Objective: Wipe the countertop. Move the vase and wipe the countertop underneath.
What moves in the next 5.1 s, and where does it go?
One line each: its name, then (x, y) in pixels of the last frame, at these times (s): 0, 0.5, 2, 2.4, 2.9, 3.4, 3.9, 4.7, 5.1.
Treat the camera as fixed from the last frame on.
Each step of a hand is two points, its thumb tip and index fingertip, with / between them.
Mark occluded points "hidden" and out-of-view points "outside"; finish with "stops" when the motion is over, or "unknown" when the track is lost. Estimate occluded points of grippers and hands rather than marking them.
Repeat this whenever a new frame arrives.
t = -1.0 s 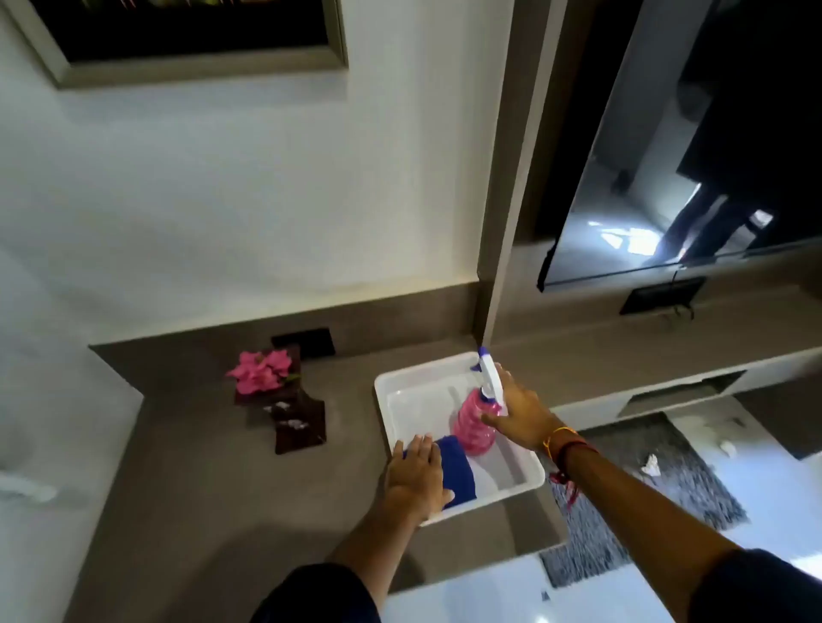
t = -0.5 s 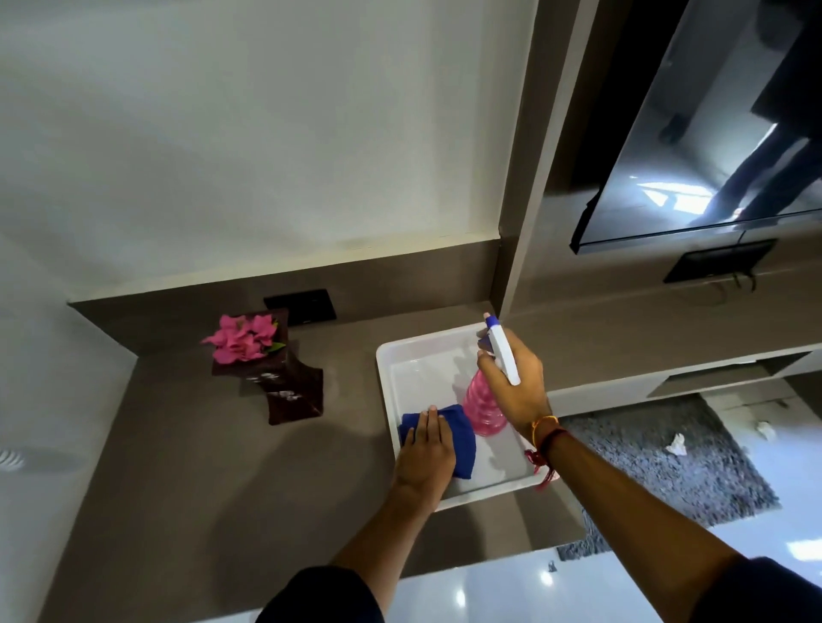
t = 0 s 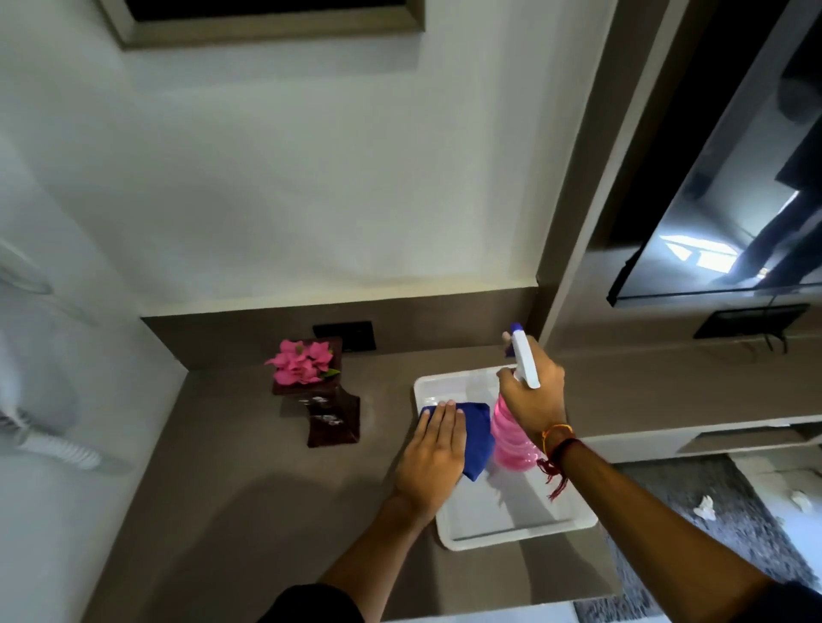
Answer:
blue rag: (467, 437) (301, 492) (391, 442) (354, 459) (296, 466) (273, 411) (325, 460) (320, 452) (278, 434)
pink spray bottle: (516, 421) (369, 570) (518, 452) stops
left hand: (446, 479)/(450, 424) (288, 521)/(288, 466) (367, 460)/(371, 414) (328, 481)/(326, 429) (288, 491)/(280, 437) (289, 426)/(247, 414) (347, 447)/(320, 435) (347, 451)/(336, 430) (296, 449)/(269, 430)
right hand: (504, 371)/(507, 347) (318, 493)/(320, 488) (521, 476)/(515, 349) (348, 403)/(356, 330) (321, 391)/(325, 333) (320, 402)/(335, 364) (325, 399)/(334, 365) (325, 387)/(336, 351) (327, 385)/(344, 355)

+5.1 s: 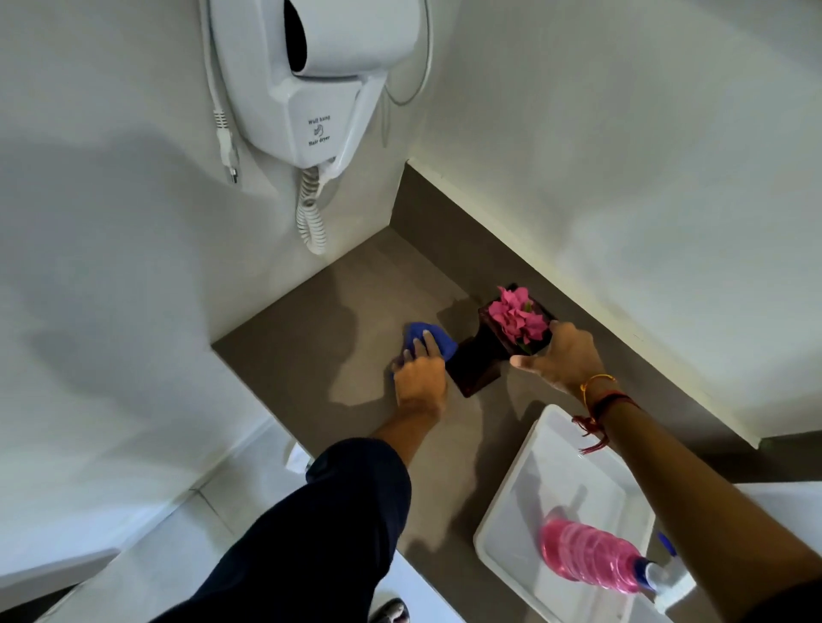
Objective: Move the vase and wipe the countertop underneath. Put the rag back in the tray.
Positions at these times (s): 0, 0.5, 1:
blue rag: (428, 344) (433, 381) (441, 412)
left hand: (430, 368)/(423, 335) (461, 399)/(454, 376) (428, 422)/(458, 402)
right hand: (510, 357)/(538, 344) (509, 359)/(539, 340) (511, 360)/(538, 320)

